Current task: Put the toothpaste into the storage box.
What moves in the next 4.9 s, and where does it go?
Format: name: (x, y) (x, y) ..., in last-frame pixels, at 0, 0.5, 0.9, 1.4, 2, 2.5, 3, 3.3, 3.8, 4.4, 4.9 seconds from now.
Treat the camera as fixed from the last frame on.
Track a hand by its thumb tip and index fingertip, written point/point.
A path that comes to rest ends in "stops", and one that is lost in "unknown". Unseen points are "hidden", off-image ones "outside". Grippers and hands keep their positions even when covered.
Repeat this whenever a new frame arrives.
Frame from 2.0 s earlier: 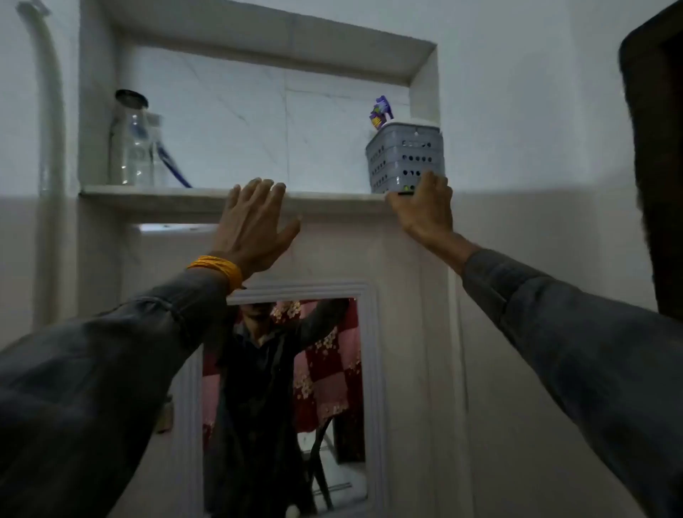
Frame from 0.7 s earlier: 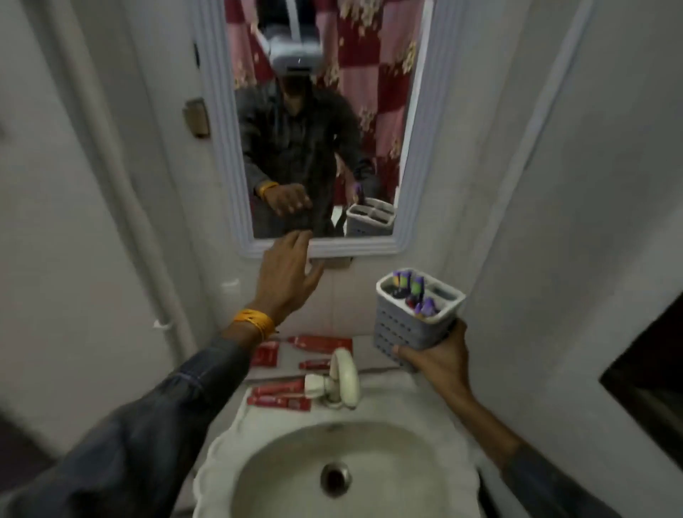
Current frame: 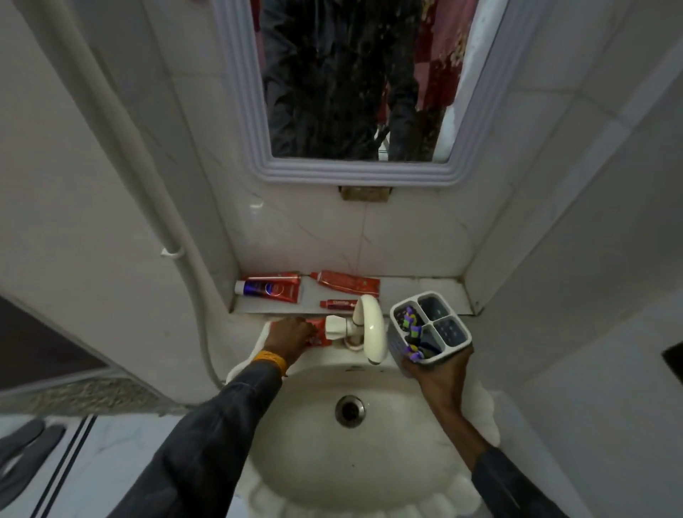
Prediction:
small red toothpaste tube: (320, 308) (346, 258) (421, 298) hidden hidden hidden hidden hidden hidden hidden hidden
red and purple toothpaste tube: (269, 287) (269, 287) (269, 287) (269, 287) (275, 286) (304, 268) (424, 268) (424, 268) (424, 273) (423, 307) (413, 309)
left hand: (308, 342)/(308, 332) (357, 262)/(350, 250) (417, 309)/(412, 303) (425, 312)/(409, 313) (281, 285)/(280, 281) (314, 263)/(304, 243) (412, 265)/(407, 250) (412, 267)/(408, 253) (399, 267)/(399, 259) (407, 296)/(415, 300) (336, 276)/(338, 275)
right hand: (393, 365)/(441, 333) (396, 354)/(441, 333) (401, 346)/(448, 333) (395, 349)/(443, 331) (397, 360)/(443, 332) (397, 357)/(440, 336) (398, 351)/(444, 325) (393, 347)/(447, 329) (390, 356)/(438, 332) (395, 347)/(442, 333) (392, 362)/(439, 334)

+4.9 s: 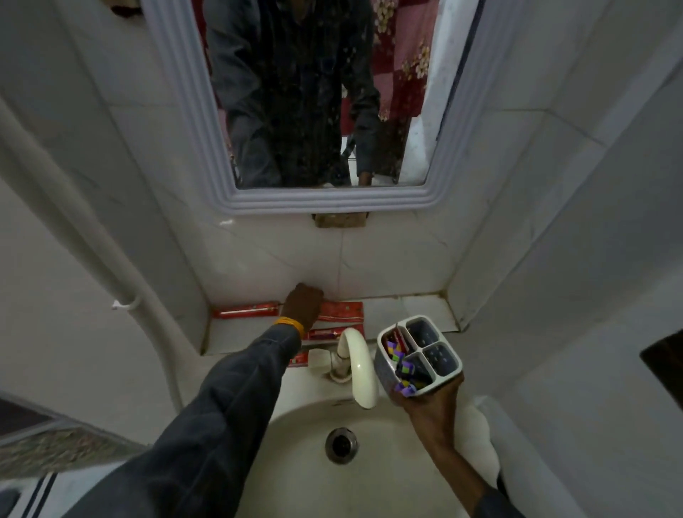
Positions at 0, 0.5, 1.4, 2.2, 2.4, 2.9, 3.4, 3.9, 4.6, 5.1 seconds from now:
large orange-red toothpaste tube: (333, 311) (357, 269) (440, 347) (435, 338) (439, 341) (435, 341) (422, 339) (434, 347) (436, 344) (424, 336)
small red toothpaste tube: (328, 334) (328, 334) hidden (392, 290) (427, 305) (419, 333) (419, 332) hidden hidden hidden
slim red toothpaste tube: (299, 358) (299, 358) (299, 358) (299, 358) (299, 358) (299, 358) (294, 370) (418, 326) (449, 367) (442, 363)
slim red toothpaste tube: (246, 311) (246, 311) (246, 311) (246, 311) (246, 311) (246, 311) (246, 311) (246, 311) (246, 311) (243, 327)
left hand: (315, 304)/(317, 301) (356, 276)/(352, 267) (395, 328)/(409, 334) (401, 300)/(391, 288) (431, 321)/(422, 307) (389, 306)/(395, 303) (291, 369)/(290, 359) (412, 307)/(407, 295) (382, 301)/(382, 300) (277, 313)/(271, 309)

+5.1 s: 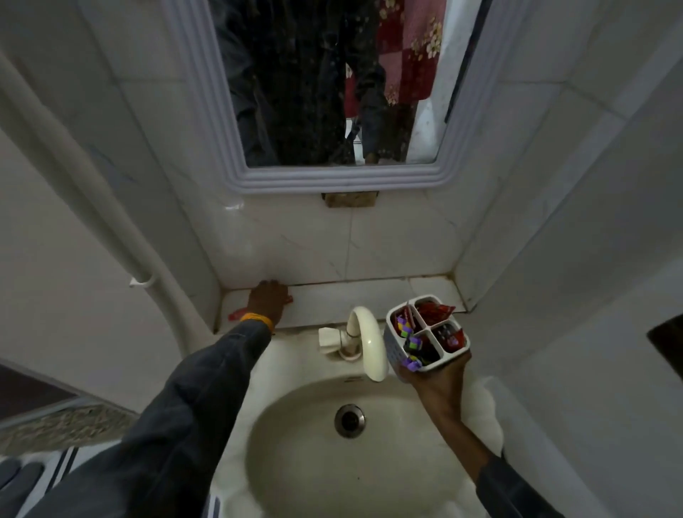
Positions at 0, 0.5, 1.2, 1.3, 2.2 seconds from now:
gray perforated storage box: (425, 335) (425, 335) (431, 341) (433, 343) (454, 270)
large orange-red toothpaste tube: (434, 312) (437, 311) hidden hidden (473, 241)
slim red toothpaste tube: (451, 339) (453, 340) (459, 344) (461, 336) (486, 270)
slim red toothpaste tube: (254, 307) (435, 298) (472, 315) (464, 324) (488, 268)
left hand: (287, 294)/(281, 291) (435, 287)/(426, 279) (467, 304)/(460, 294) (456, 317)/(451, 312) (406, 271)/(399, 238)
right hand: (392, 366)/(443, 336) (391, 359)/(436, 333) (389, 356)/(438, 329) (393, 357)/(440, 331) (420, 278)/(479, 276)

